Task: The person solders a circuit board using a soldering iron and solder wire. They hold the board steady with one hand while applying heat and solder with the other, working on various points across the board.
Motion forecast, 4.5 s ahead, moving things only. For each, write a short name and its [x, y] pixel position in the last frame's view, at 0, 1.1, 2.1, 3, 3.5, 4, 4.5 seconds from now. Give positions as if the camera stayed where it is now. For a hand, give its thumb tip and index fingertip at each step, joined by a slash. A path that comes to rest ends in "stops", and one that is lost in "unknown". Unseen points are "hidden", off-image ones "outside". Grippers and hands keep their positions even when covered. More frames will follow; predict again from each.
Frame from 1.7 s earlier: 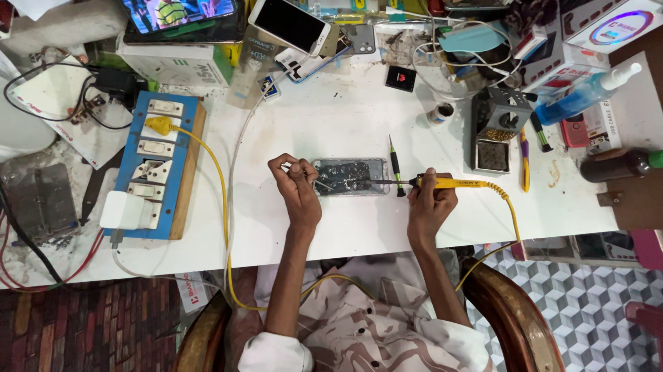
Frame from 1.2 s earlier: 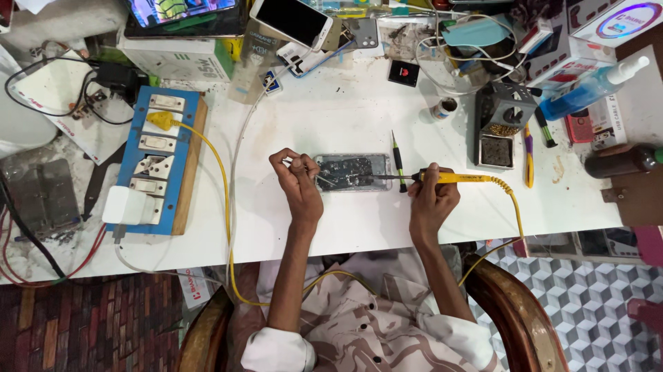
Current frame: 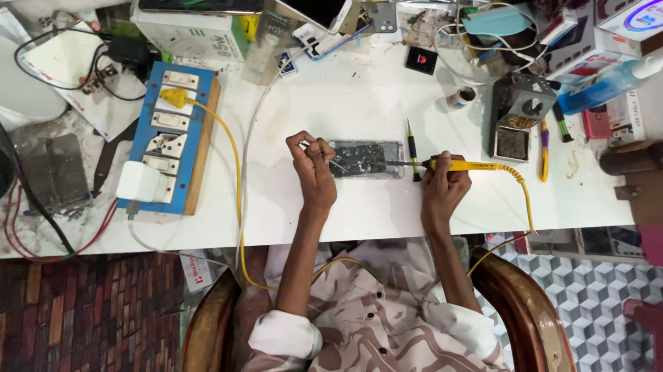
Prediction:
yellow soldering iron: [449, 165] [454, 168] [454, 170] [450, 174] [456, 184] [450, 187] [451, 195]
right hand: [447, 152]/[433, 163] [453, 156]/[440, 165] [451, 157]/[440, 167] [459, 157]/[447, 173] [454, 169]/[450, 174] [441, 173]/[440, 177] [441, 182]/[441, 188]

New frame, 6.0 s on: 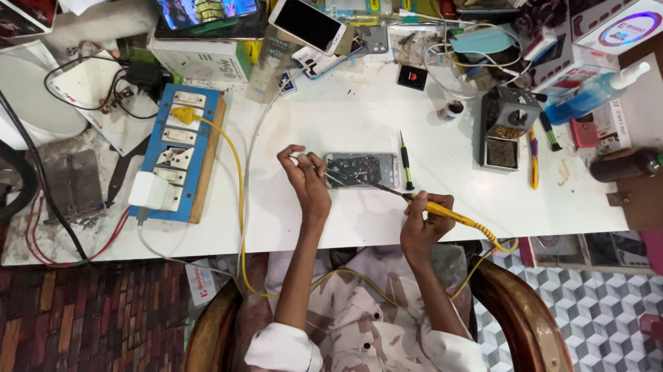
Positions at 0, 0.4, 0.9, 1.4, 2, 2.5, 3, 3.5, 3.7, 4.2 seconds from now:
yellow soldering iron: [433, 208] [435, 204] [436, 195] [437, 199] [481, 216] [474, 212] [445, 198] [440, 200] stops
metal tweezers: [319, 170] [350, 134] [336, 153] [344, 201] [366, 152] [352, 143] [315, 155] [329, 167] [327, 169] [308, 168]
opened phone with exposed circuit board: [360, 170] [360, 170] [363, 176] [376, 196] [379, 198] [373, 187] [353, 172] [347, 173] stops
left hand: [302, 153]/[307, 149] [333, 102]/[339, 102] [313, 131]/[319, 130] [311, 194]/[315, 194] [354, 135]/[359, 139] [340, 127]/[345, 129] [279, 143]/[291, 147] [301, 156]/[313, 158] [298, 158]/[307, 160] [280, 158]/[287, 156]
right hand: [421, 192]/[422, 201] [426, 189]/[424, 197] [433, 182]/[426, 191] [434, 185]/[427, 195] [486, 203]/[474, 211] [483, 200]/[470, 210] [445, 184]/[440, 194] [437, 185]/[431, 197] stops

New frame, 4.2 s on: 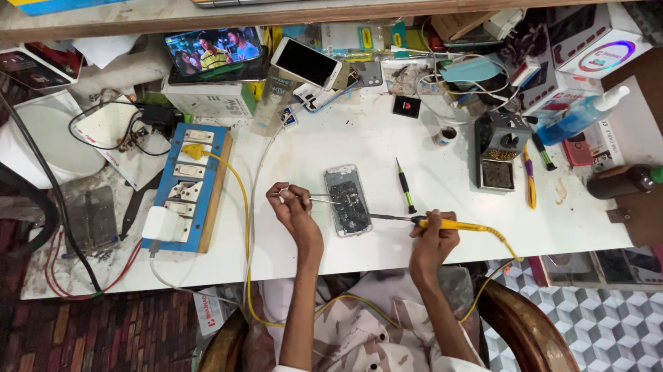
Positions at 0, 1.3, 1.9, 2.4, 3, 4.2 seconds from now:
metal tweezers: [310, 197] [320, 188] [320, 190] [321, 192] [322, 194] [315, 191]
left hand: [283, 189]/[290, 186] [303, 176]/[310, 175] [303, 178]/[311, 178] [305, 180]/[313, 179] [304, 182]/[314, 181] [295, 179]/[304, 175]

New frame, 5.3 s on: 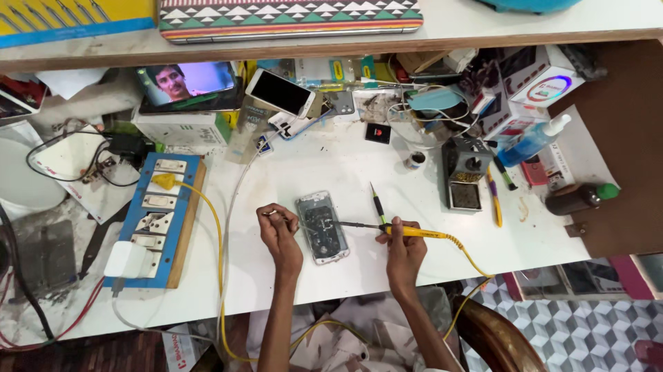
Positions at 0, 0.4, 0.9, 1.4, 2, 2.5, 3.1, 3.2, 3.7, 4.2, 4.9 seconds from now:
yellow soldering iron: [402, 230] [400, 231] [403, 231] [403, 233] [407, 239] [407, 240] [409, 243] [406, 243] stops
metal tweezers: [293, 221] [293, 221] [305, 212] [302, 214] [293, 217] [298, 220] [290, 219] [292, 219] [296, 222] [293, 217] [298, 223]
right hand: [398, 219]/[391, 229] [397, 219]/[390, 227] [397, 221]/[390, 228] [398, 223]/[391, 231] [398, 228]/[395, 239] [396, 229]/[394, 241] [402, 232]/[399, 244] [400, 230]/[397, 243] [408, 223]/[400, 231] [406, 223]/[399, 232] [401, 225]/[396, 235]

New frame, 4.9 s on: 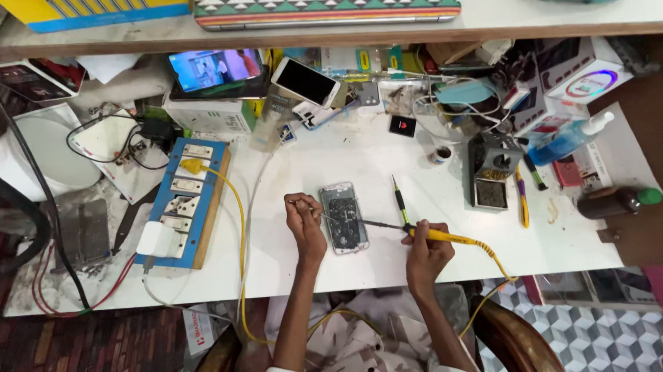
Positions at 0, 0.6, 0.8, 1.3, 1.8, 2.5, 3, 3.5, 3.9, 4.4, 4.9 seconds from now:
right hand: [423, 220]/[417, 230] [413, 214]/[412, 228] [410, 217]/[407, 231] [422, 214]/[413, 224] [419, 213]/[410, 224] [427, 215]/[417, 227] [422, 217]/[412, 227] [419, 213]/[410, 228] [420, 212]/[410, 227] [425, 215]/[415, 226] [427, 212]/[415, 224]

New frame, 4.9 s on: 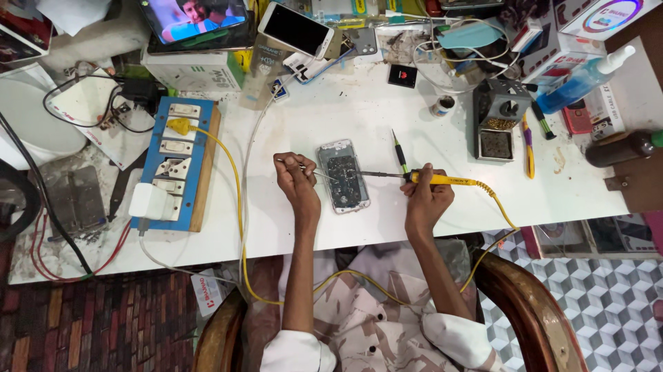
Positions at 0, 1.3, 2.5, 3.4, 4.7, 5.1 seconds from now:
metal tweezers: [310, 170] [312, 173] [324, 152] [315, 165] stops
left hand: [287, 156]/[297, 162] [289, 157]/[300, 165] [295, 132]/[311, 141] [287, 148]/[302, 153] [304, 157]/[307, 154] [304, 156]/[309, 154]

